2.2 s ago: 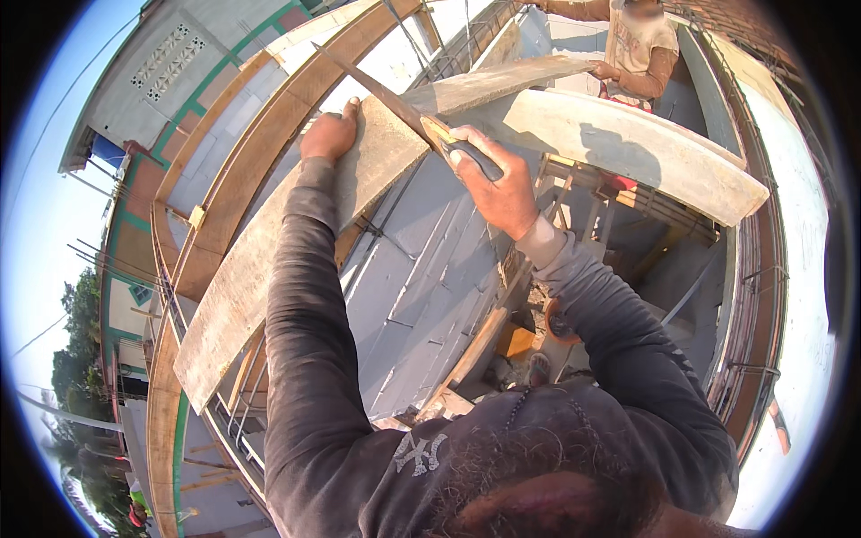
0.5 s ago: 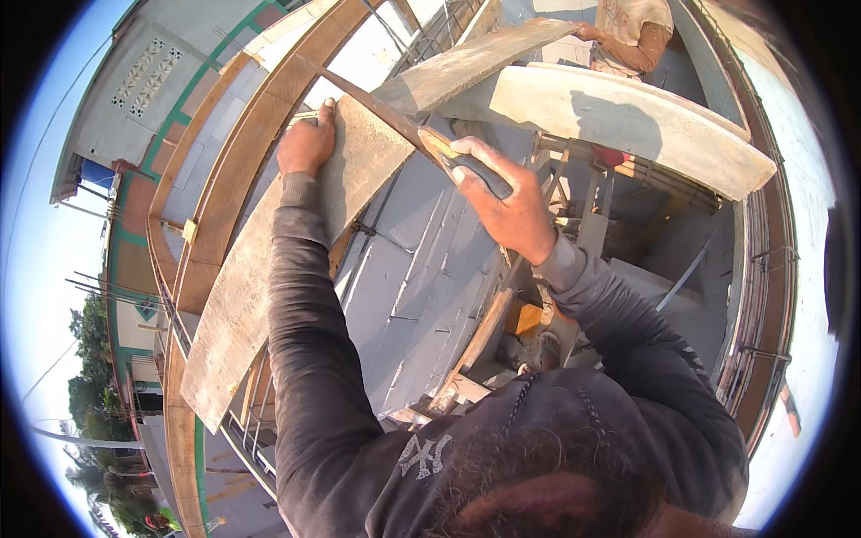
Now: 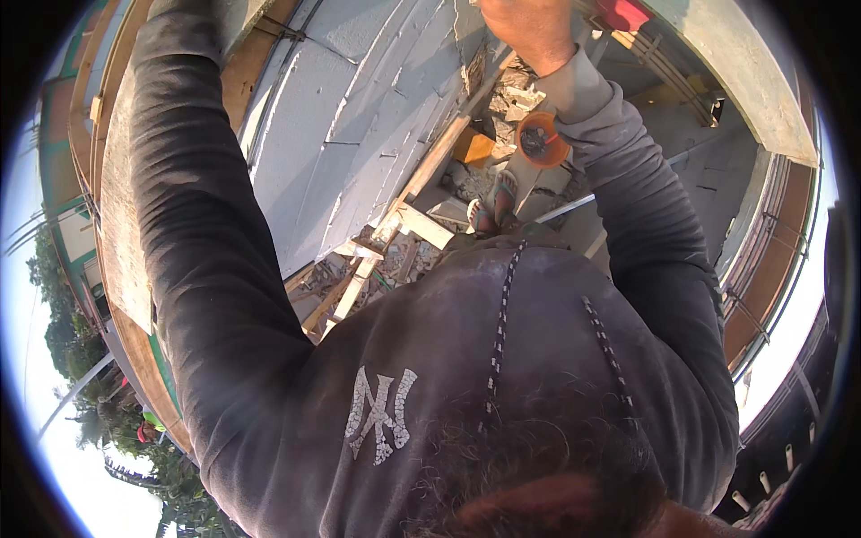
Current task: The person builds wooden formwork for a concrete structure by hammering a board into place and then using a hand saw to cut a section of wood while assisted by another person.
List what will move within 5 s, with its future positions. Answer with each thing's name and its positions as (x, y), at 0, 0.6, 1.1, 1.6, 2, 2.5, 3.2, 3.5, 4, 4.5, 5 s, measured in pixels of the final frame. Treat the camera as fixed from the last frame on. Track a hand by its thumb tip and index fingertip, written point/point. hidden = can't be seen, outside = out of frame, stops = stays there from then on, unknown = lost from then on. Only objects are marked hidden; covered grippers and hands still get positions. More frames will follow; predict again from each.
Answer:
weathered wooden plank: (124, 202) (156, 173) (173, 100) (173, 92) (178, 95) (160, 109) (173, 96) (176, 109) (169, 116) (142, 128) (230, 158)
right hand: outside outside outside (623, 140)/(627, 103) (804, 211)/(812, 188) unknown

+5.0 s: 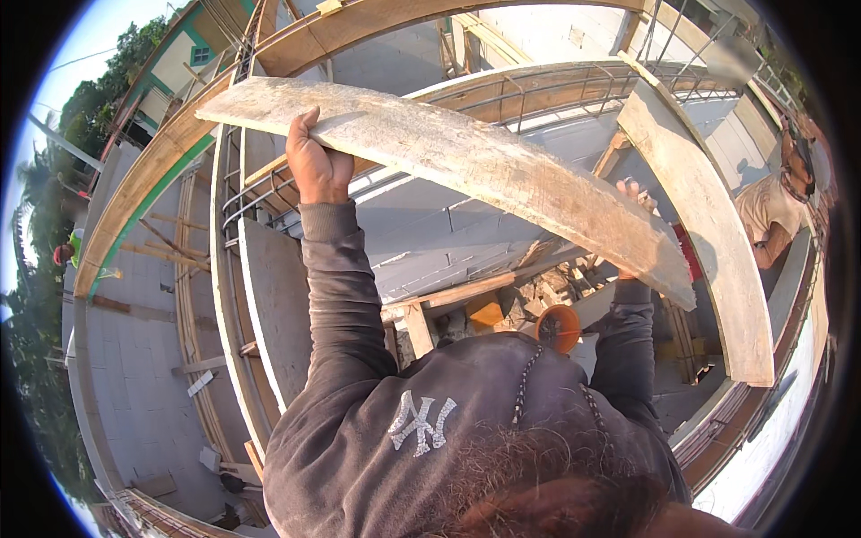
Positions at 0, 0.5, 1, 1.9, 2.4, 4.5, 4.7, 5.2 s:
weathered wooden plank: (464, 159) (428, 68) (707, 186) (497, 155) (477, 156) (496, 124) stops
left hand: (305, 108)/(316, 99) (374, 83)/(379, 62) (607, 233)/(608, 166) (481, 165)/(445, 135) (444, 167)/(409, 139) (418, 152)/(380, 133) (420, 150)/(384, 133) (441, 146)/(428, 104)
right hand: (656, 227)/(650, 209) (604, 261)/(606, 248) (675, 234)/(658, 203) (627, 154)/(591, 146) (585, 151)/(559, 159) (522, 128)/(505, 146) stops

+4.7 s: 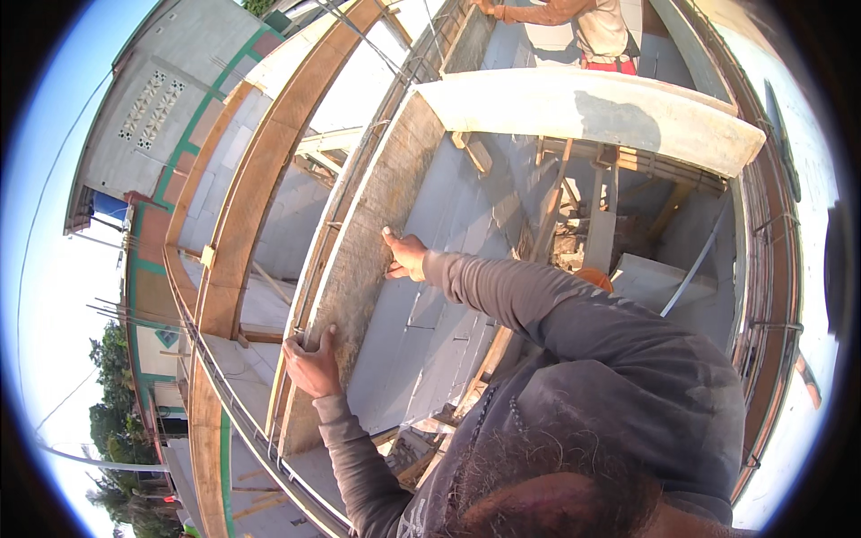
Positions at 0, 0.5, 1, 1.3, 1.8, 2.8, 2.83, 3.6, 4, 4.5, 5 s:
weathered wooden plank: (361, 246) (357, 247) (353, 254) (351, 264) (357, 277) (351, 269) (351, 269) (352, 263) (349, 261) (349, 267) (356, 287)
left hand: (332, 329)/(302, 340) (340, 313)/(301, 302) (353, 285)/(318, 281) (352, 284)/(319, 279) (358, 273)/(321, 272) (345, 288)/(316, 298) (344, 289)/(315, 299) (343, 290)/(311, 301) (343, 288)/(311, 297) stops
right hand: (382, 228)/(392, 245) (382, 228)/(392, 246) (381, 232)/(395, 252) (382, 231)/(394, 249) (381, 232)/(394, 241) (376, 242)/(390, 244) (376, 243)/(389, 245) (370, 245)/(390, 248) (375, 231)/(403, 225) (344, 208)/(407, 187) (347, 203)/(369, 192)

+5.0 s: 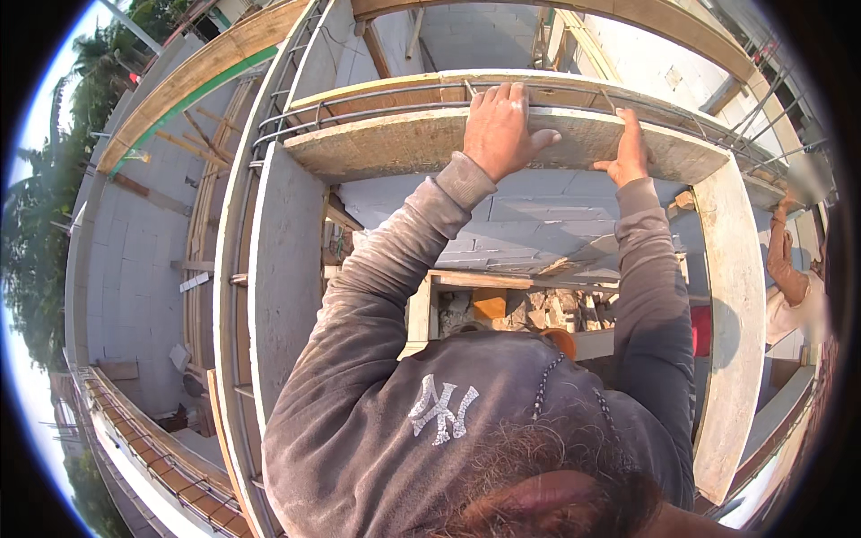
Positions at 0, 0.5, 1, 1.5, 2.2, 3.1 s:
weathered wooden plank: (531, 139) (505, 133) (507, 130) (520, 133) (520, 126) (559, 130)
left hand: (544, 126)/(518, 92) (510, 139)/(490, 97) (545, 138)/(545, 102) (546, 142)/(546, 100) (532, 144)/(534, 101) (523, 132)/(517, 87)
right hand: (617, 105)/(620, 120) (615, 101)/(616, 111) (618, 101)/(618, 112) (630, 117)/(630, 133) (527, 425)/(535, 423) (529, 379)/(525, 384)

